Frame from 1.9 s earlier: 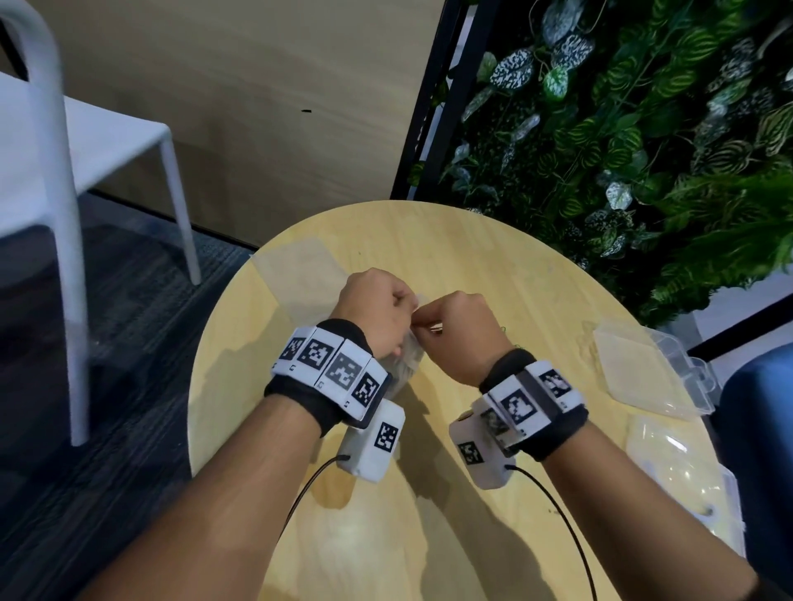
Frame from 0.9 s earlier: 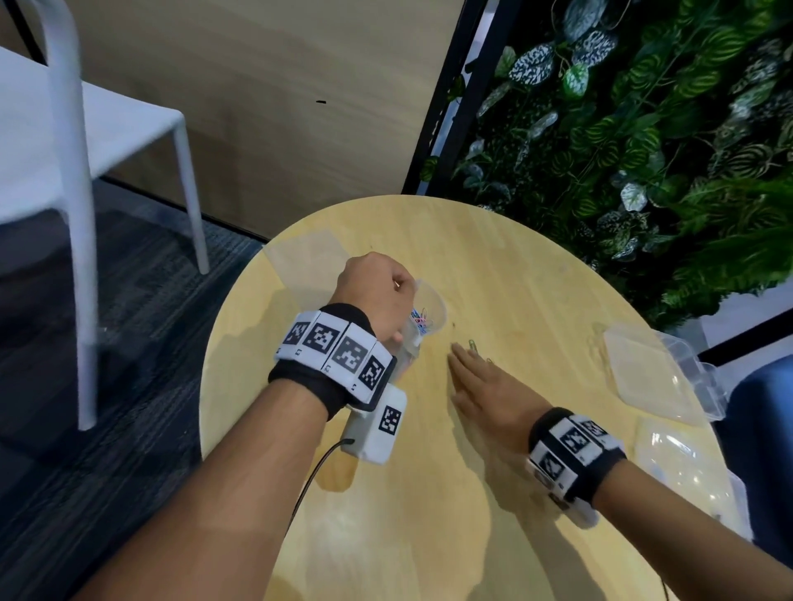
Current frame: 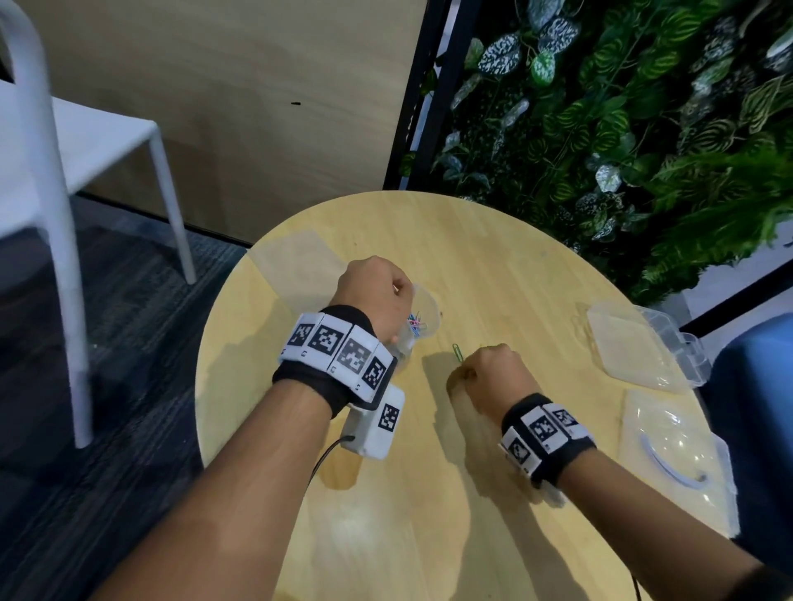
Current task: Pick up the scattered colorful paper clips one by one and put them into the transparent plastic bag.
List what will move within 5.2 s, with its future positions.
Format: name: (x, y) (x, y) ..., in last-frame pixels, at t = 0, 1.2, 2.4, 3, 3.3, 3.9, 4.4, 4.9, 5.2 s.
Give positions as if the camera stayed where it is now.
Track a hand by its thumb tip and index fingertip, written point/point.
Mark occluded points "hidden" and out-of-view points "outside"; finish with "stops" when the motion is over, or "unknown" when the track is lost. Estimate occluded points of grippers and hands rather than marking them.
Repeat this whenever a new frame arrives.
clear zip bag of paper clips: (415, 325) (424, 334) (421, 338) (420, 336) (420, 337) (420, 339) (422, 340) (429, 348) (449, 373)
green paper clip: (457, 353) (457, 353) (457, 353) (452, 393) (460, 399) (476, 415) (492, 429) (475, 407) (465, 393)
yellow paper clip: hidden hidden (482, 402) (482, 416) (482, 423) (474, 375) (465, 320) hidden hidden
left hand: (405, 284)/(413, 299) (406, 292)/(418, 314) (411, 294)/(422, 310) (403, 293)/(416, 309) (404, 292)/(417, 310) (403, 295)/(417, 309) (407, 296)/(419, 311) (421, 306)/(435, 322) (450, 320)/(463, 332)
right hand: (473, 374)/(467, 379) (484, 387)/(446, 352) (440, 328)/(430, 315) (480, 394)/(447, 370) (497, 462)/(474, 434) (479, 410)/(479, 406) (468, 322)/(476, 323) (490, 419)/(497, 423) (494, 430)/(501, 442)

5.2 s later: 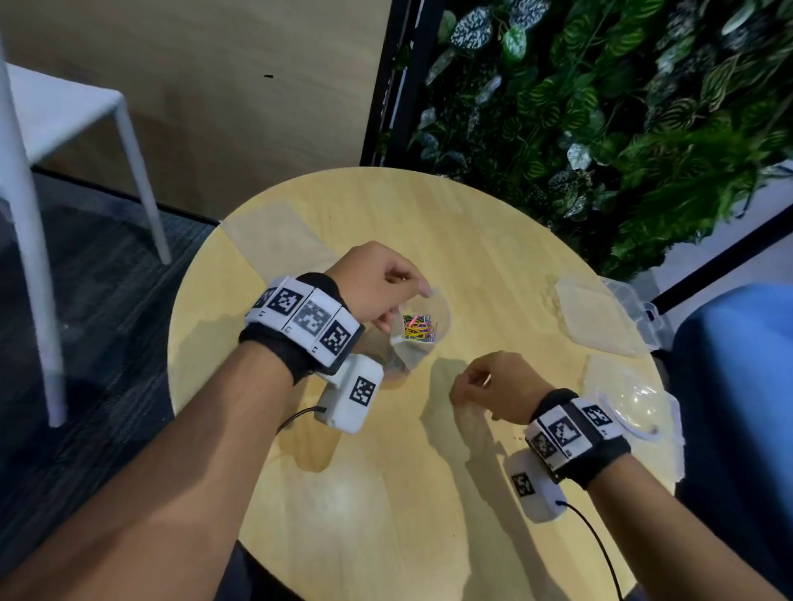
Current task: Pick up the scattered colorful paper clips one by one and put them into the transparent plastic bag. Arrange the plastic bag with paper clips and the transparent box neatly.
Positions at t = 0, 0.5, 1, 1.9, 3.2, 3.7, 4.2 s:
clear zip bag of paper clips: (416, 332) (396, 340) (370, 399) (374, 383) (353, 372) stops
empty clear plastic bag: (275, 240) (275, 240) (275, 240) (275, 240) (484, 383) (480, 403) (474, 391)
green paper clip: (430, 349) (412, 326) hidden hidden hidden hidden hidden
left hand: (416, 281)/(429, 293) (405, 280)/(418, 283) (371, 365)/(382, 367) (346, 315)/(349, 331) (482, 378)/(502, 370) (484, 402)/(496, 402) (474, 396)/(475, 374)
right hand: (461, 389)/(468, 399) (414, 353)/(421, 346) (393, 361)/(392, 343) (499, 337)/(494, 312) (517, 417)/(545, 389) (601, 402)/(597, 389) (639, 431)/(708, 422)

